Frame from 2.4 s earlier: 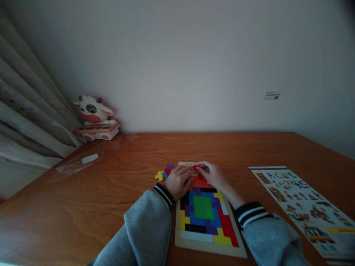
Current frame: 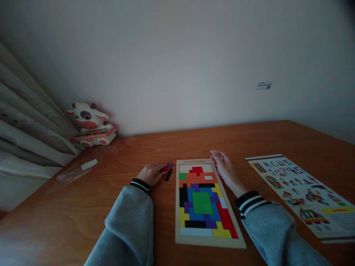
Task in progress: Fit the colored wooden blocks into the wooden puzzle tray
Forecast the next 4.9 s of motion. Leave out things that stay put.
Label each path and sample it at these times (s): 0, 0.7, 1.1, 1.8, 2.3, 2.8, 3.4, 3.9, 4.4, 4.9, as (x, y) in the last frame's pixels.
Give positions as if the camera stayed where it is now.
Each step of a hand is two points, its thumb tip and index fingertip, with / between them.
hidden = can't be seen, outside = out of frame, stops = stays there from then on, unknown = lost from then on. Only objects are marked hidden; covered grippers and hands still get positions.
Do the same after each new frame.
small red wooden block: (165, 169) (168, 166) (185, 165) (189, 170) stops
purple wooden block: (170, 166) (170, 166) (170, 166) (170, 166) (170, 166) (170, 166) (170, 166) (169, 164) (178, 165) (182, 170)
left hand: (166, 172)/(168, 167) (165, 167)/(168, 163) (180, 166)/(184, 165) (186, 168)/(183, 169) (190, 174)/(190, 173) (172, 165)/(176, 161) (171, 165)/(174, 161) (173, 166)/(172, 161) (179, 165)/(181, 165) (186, 173)/(186, 171)
right hand: (213, 152)/(211, 152) (213, 153)/(211, 152) (213, 153)/(211, 152) (211, 153)/(210, 152) (211, 154)/(209, 153) (202, 164)/(198, 162) (191, 175)/(184, 169) (200, 162)/(197, 156) stops

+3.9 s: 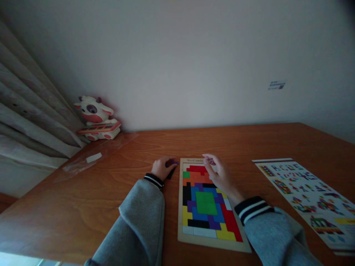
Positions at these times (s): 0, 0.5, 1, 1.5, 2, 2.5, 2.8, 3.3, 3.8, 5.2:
purple wooden block: (175, 162) (183, 164) (186, 168) (185, 168) (185, 168) (185, 168) (185, 168) (185, 168) (185, 168) hidden
black wooden bar block: (171, 173) (172, 172) (173, 172) (174, 171) (174, 165) (193, 165) stops
yellow wooden block: hidden hidden hidden hidden hidden (164, 171) (164, 171) (164, 171) (164, 171) (196, 171)
left hand: (176, 163)/(176, 159) (183, 163)/(185, 163) (189, 171)/(190, 170) (173, 177)/(176, 166) (174, 166)/(177, 162) (194, 167)/(195, 167) (192, 170)/(194, 168) (165, 163)/(170, 158) (165, 173)/(165, 166) (195, 170)/(195, 172)
right hand: (206, 161)/(203, 156) (206, 161)/(203, 156) (205, 161)/(203, 156) (206, 161)/(203, 156) (207, 161)/(204, 155) (209, 159)/(207, 153) (210, 158)/(208, 153) (213, 156)/(210, 153) (212, 157)/(209, 154) (201, 170)/(203, 167)

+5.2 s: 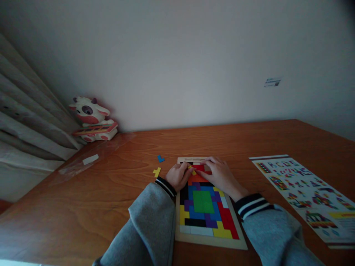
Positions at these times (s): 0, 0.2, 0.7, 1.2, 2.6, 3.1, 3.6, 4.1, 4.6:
red wooden block: (199, 167) (198, 167) (198, 167) (199, 167) (199, 166) (201, 163) (210, 157) (220, 160) (218, 157)
red stepped wooden block: (201, 170) (201, 170) (201, 170) (200, 170) (201, 168) (203, 164) (213, 161) (221, 163) (220, 161)
yellow wooden block: (192, 170) (192, 170) (192, 169) (192, 169) (191, 168) (190, 167) (188, 162) stops
left hand: (192, 169)/(192, 171) (192, 169)/(191, 171) (192, 168)/(192, 170) (192, 168)/(192, 170) (190, 166)/(191, 167) (189, 165)/(189, 166) (184, 160)/(187, 162) (186, 161)/(183, 159) (187, 163)/(183, 160)
right hand: (198, 169)/(200, 165) (198, 168)/(201, 165) (201, 164)/(201, 162) (203, 162)/(202, 161) (196, 168)/(197, 164) (198, 165)/(197, 163) (214, 154)/(213, 153) (224, 156)/(220, 154) (224, 154)/(220, 151)

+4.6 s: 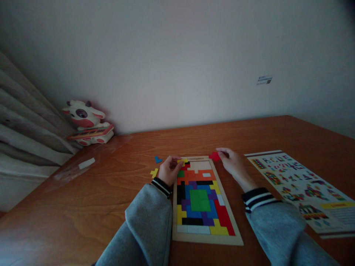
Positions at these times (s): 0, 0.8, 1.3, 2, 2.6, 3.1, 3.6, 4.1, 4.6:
red wooden block: (214, 155) (204, 169) (207, 175) (206, 164) stops
red stepped wooden block: (216, 159) (202, 174) (200, 179) (201, 179) (201, 179) (201, 179) (201, 179) (201, 178) (206, 173)
yellow wooden block: (183, 161) (186, 168) (188, 175) (189, 176) (189, 176) (189, 176) (189, 175) (189, 171) (189, 171)
left hand: (183, 162)/(180, 160) (186, 167)/(186, 165) (189, 171)/(188, 171) (190, 173)/(189, 172) (189, 173)/(190, 172) (189, 173)/(189, 172) (189, 173)/(189, 172) (187, 169)/(190, 166) (186, 170)/(189, 168)
right hand: (220, 152)/(216, 149) (203, 164)/(200, 163) (202, 169)/(201, 166) (205, 157)/(208, 158) (205, 160)/(202, 159) (206, 161)/(204, 163) (210, 165)/(211, 167) (199, 178)/(199, 170) (200, 183)/(203, 175)

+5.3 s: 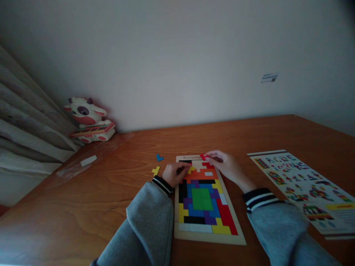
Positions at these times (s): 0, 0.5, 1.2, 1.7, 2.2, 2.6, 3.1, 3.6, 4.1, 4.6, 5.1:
red stepped wooden block: (204, 157) (201, 178) (205, 186) stops
blue wooden block: (160, 158) (160, 158) (176, 159) (189, 159) (207, 164) (206, 163) (206, 158) (211, 154) (210, 159) (208, 161) (206, 160)
left hand: (189, 168)/(191, 167) (185, 164)/(185, 163) (164, 158)/(167, 154) (190, 163)/(187, 160) (192, 169)/(193, 166) (193, 171)/(196, 169) stops
right hand: (207, 158)/(206, 155) (200, 176)/(200, 177) (214, 151)/(212, 150) (199, 166)/(196, 164) (212, 152)/(210, 153) (205, 165)/(205, 162) (210, 158)/(207, 159) (214, 155)/(212, 150) (209, 158)/(204, 154) (208, 163)/(205, 159) (210, 162)/(208, 163)

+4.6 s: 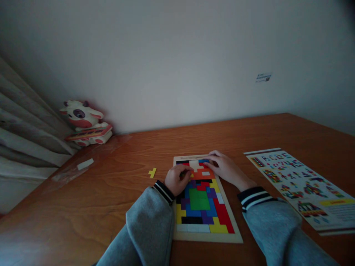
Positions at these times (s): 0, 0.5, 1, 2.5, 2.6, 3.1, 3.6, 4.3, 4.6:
yellow wooden block: (191, 176) (191, 176) (191, 176) (201, 156) (202, 156) (203, 156) (200, 160) stops
right hand: (205, 163)/(202, 159) (207, 163)/(205, 163) (206, 161)/(206, 161) (204, 158)/(202, 152) (204, 158)/(203, 154) (204, 156)/(203, 150) (201, 159)/(199, 153) (199, 164)/(197, 159) (198, 163)/(199, 161)

